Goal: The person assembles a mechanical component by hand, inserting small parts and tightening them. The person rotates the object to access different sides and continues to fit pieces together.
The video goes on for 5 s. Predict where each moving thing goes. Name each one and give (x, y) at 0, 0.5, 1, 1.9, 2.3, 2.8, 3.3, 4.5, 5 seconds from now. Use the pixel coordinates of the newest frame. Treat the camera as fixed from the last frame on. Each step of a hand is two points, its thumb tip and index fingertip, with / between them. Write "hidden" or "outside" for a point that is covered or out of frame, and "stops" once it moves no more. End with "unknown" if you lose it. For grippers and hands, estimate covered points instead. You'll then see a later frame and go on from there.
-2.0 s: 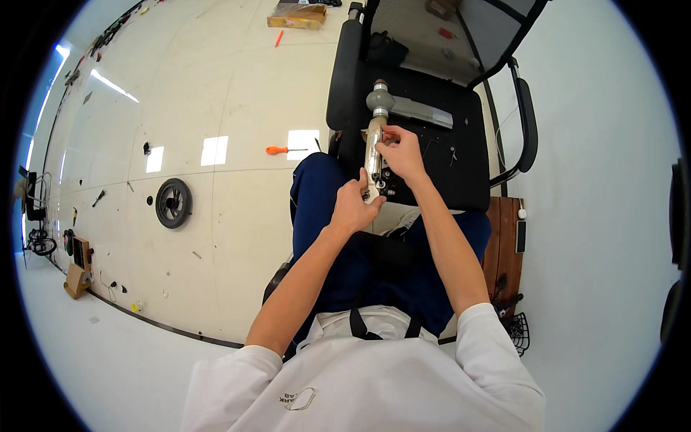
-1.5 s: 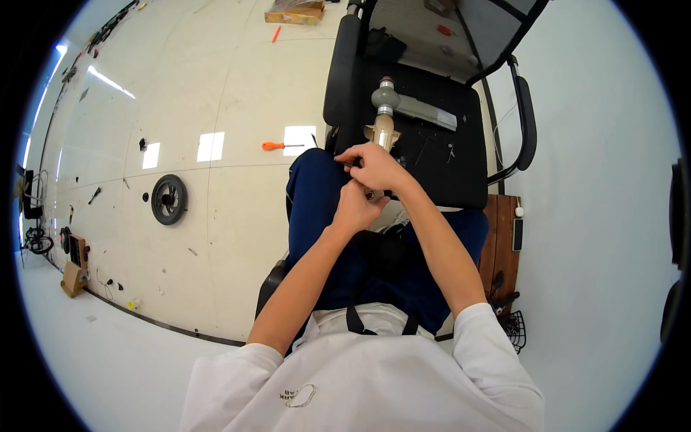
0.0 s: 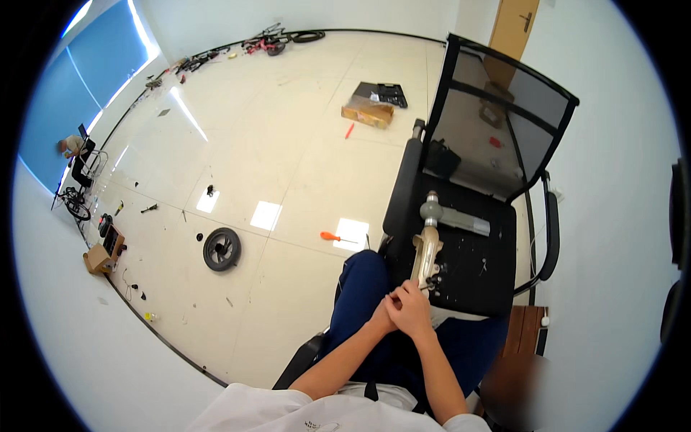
beige bicycle fork with grey frame tube: (429, 240) (431, 243) (431, 240) (425, 229) (418, 227) (425, 232) (425, 235) (431, 235) (425, 238)
long black hex key: (423, 287) (429, 296) (421, 311) (452, 260) (439, 250) (445, 265) (430, 273) hidden hidden
left hand: (416, 308)/(418, 287) (417, 304)/(421, 281) (422, 301)/(418, 279) (423, 288)/(415, 269) (425, 283)/(415, 268) (422, 276)/(423, 284) (419, 280)/(414, 285) (434, 290)/(434, 276) (433, 280)/(435, 273)
right hand: (388, 298)/(395, 298) (402, 309)/(407, 306) (412, 326)/(415, 323) (470, 257)/(469, 252) (456, 231)/(455, 228) (464, 254)/(460, 258) (434, 281)/(437, 271) (406, 276)/(406, 272) (399, 277)/(401, 275)

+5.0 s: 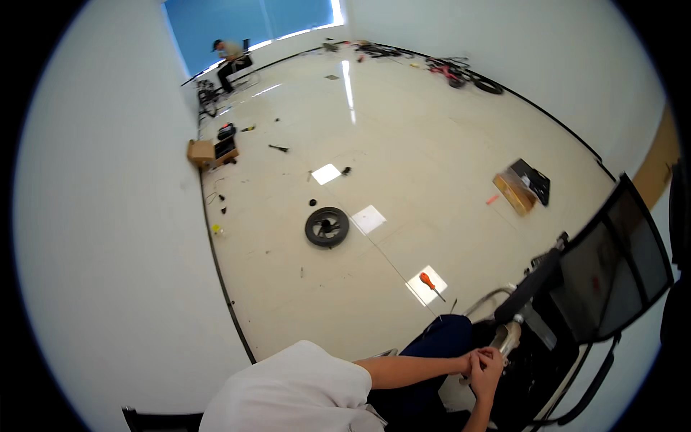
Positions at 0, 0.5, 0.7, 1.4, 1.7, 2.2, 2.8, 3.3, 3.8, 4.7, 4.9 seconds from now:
long black hex key: hidden hidden (483, 384) (507, 390) (523, 387) (523, 387) (523, 387) (506, 380) (515, 353) hidden hidden
left hand: (487, 373)/(492, 368) (482, 374)/(481, 374) (484, 372)/(483, 374) (487, 368)/(484, 371) (479, 362)/(478, 365) (484, 362)/(483, 366) (487, 365)/(485, 368) (488, 363)/(486, 367) (487, 366)/(484, 369) (486, 375)/(485, 374) (490, 373)/(485, 376)
right hand: (475, 356)/(476, 355) (464, 372)/(467, 372) (454, 389)/(457, 389) (516, 402)/(522, 399) outside/(562, 417) unknown

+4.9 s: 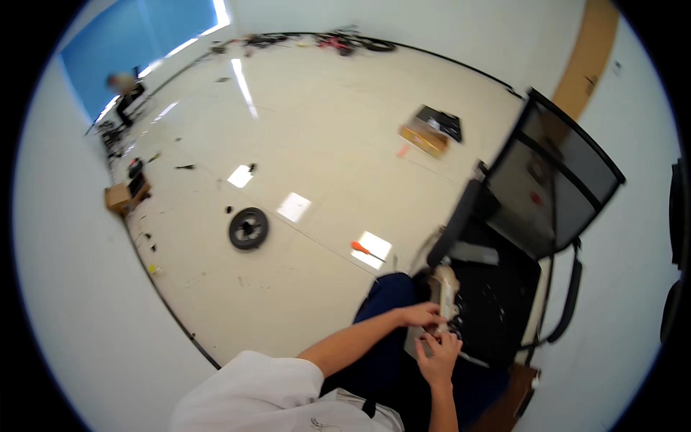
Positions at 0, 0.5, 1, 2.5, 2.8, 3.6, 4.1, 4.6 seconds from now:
long black hex key: hidden (469, 335) (469, 316) (458, 313) (471, 320) (467, 330) (467, 317) (458, 318)
right hand: (419, 342)/(424, 339) (485, 345)/(483, 342) (488, 310)/(484, 316) (466, 311)/(468, 312) (486, 329)/(488, 333) (462, 331)/(459, 332) (469, 320)/(468, 315) (456, 320)/(458, 324)

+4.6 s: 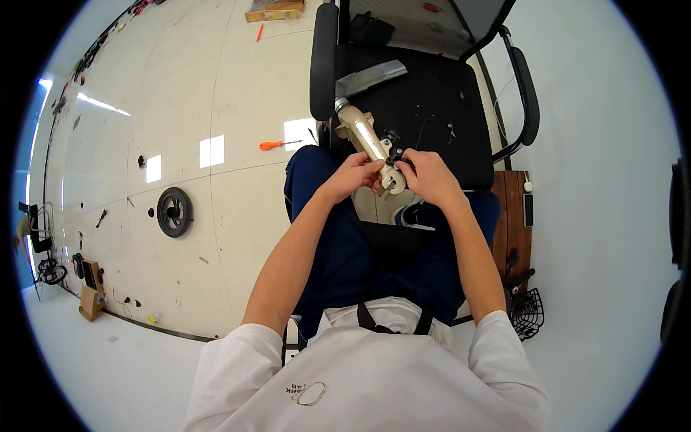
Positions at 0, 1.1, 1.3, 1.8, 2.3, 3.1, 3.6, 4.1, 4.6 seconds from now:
long black hex key: (402, 159) (400, 155) (402, 156) (399, 160) (398, 162) (388, 192) (381, 142) (382, 143) (384, 152)
left hand: (381, 160)/(385, 167) (381, 159)/(384, 166) (382, 159)/(384, 166) (382, 159)/(383, 167) (381, 159)/(384, 165) (379, 160)/(382, 166) (382, 163)/(381, 170) (370, 147)/(364, 154) (370, 114)/(354, 127)
right hand: (401, 162)/(407, 164) (401, 159)/(405, 161) (404, 157)/(404, 160) (409, 166)/(407, 160) (401, 167)/(406, 164) (385, 224)/(384, 217) (366, 124)/(368, 119) (375, 115)/(374, 117) (397, 124)/(393, 129)

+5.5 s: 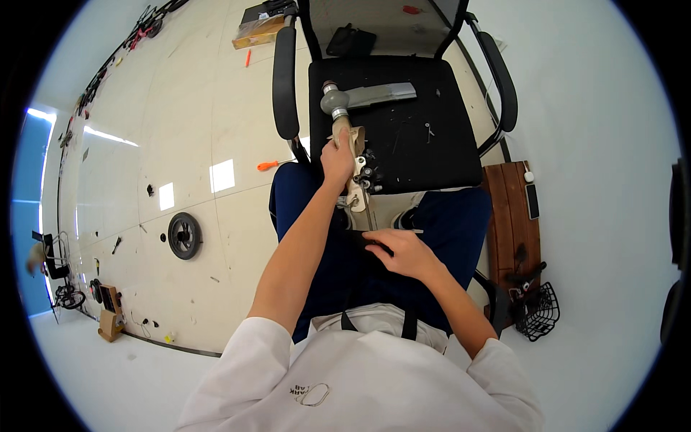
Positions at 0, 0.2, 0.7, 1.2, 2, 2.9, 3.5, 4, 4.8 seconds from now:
long black hex key: (368, 210) (357, 205) (365, 179) (373, 155) (356, 216) (380, 203) (395, 196) stops
left hand: (345, 128)/(345, 143) (343, 128)/(339, 145) (359, 130)/(356, 147) (359, 139)/(357, 148) (344, 134)/(343, 147) (371, 141)/(361, 142) (357, 134)/(356, 147) (364, 132)/(359, 143) (357, 135)/(358, 148)
right hand: (370, 246)/(370, 235) (358, 249)/(362, 240) (331, 223)/(337, 212) (360, 127)/(367, 128) (357, 245)/(369, 239) (344, 150)/(352, 146) (416, 211)/(420, 219) (335, 210)/(352, 198) (423, 200)/(426, 209)

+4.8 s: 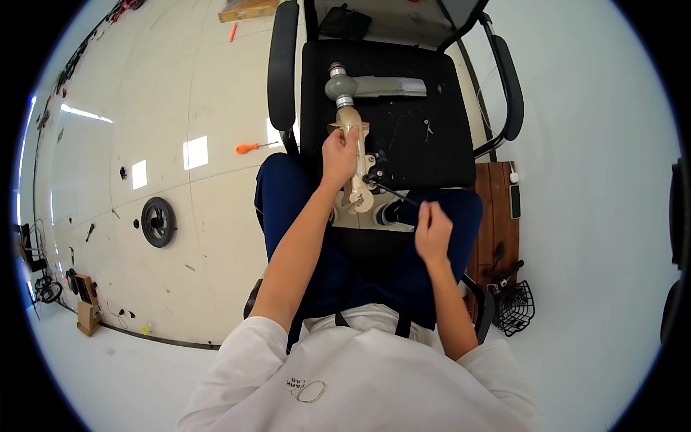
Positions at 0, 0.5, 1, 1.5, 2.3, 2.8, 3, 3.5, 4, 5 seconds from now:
beige bicycle fork with grey frame tube: (349, 123) (352, 122) (350, 122) (344, 121) (349, 121) (345, 123) (348, 124) (354, 124) (359, 125) (360, 114)
long black hex key: (396, 194) (393, 183) (390, 171) (359, 213) (369, 177) (375, 156) (396, 182) (377, 208) (366, 196) (382, 207)
left hand: (357, 128)/(355, 141) (362, 128)/(357, 137) (357, 129)/(356, 140) (347, 126)/(346, 141) (358, 130)/(357, 139) (351, 134)/(352, 145) (353, 133)/(351, 147) (352, 128)/(345, 144) (375, 139)/(350, 132) (378, 127)/(359, 124)
right hand: (423, 202)/(424, 212) (329, 211)/(348, 201) (408, 139)/(413, 147) (348, 246)/(363, 247) (324, 214)/(323, 204) (378, 129)/(380, 127) (419, 173)/(418, 172) (383, 219)/(389, 221) (367, 197)/(371, 209) (381, 174)/(379, 182)

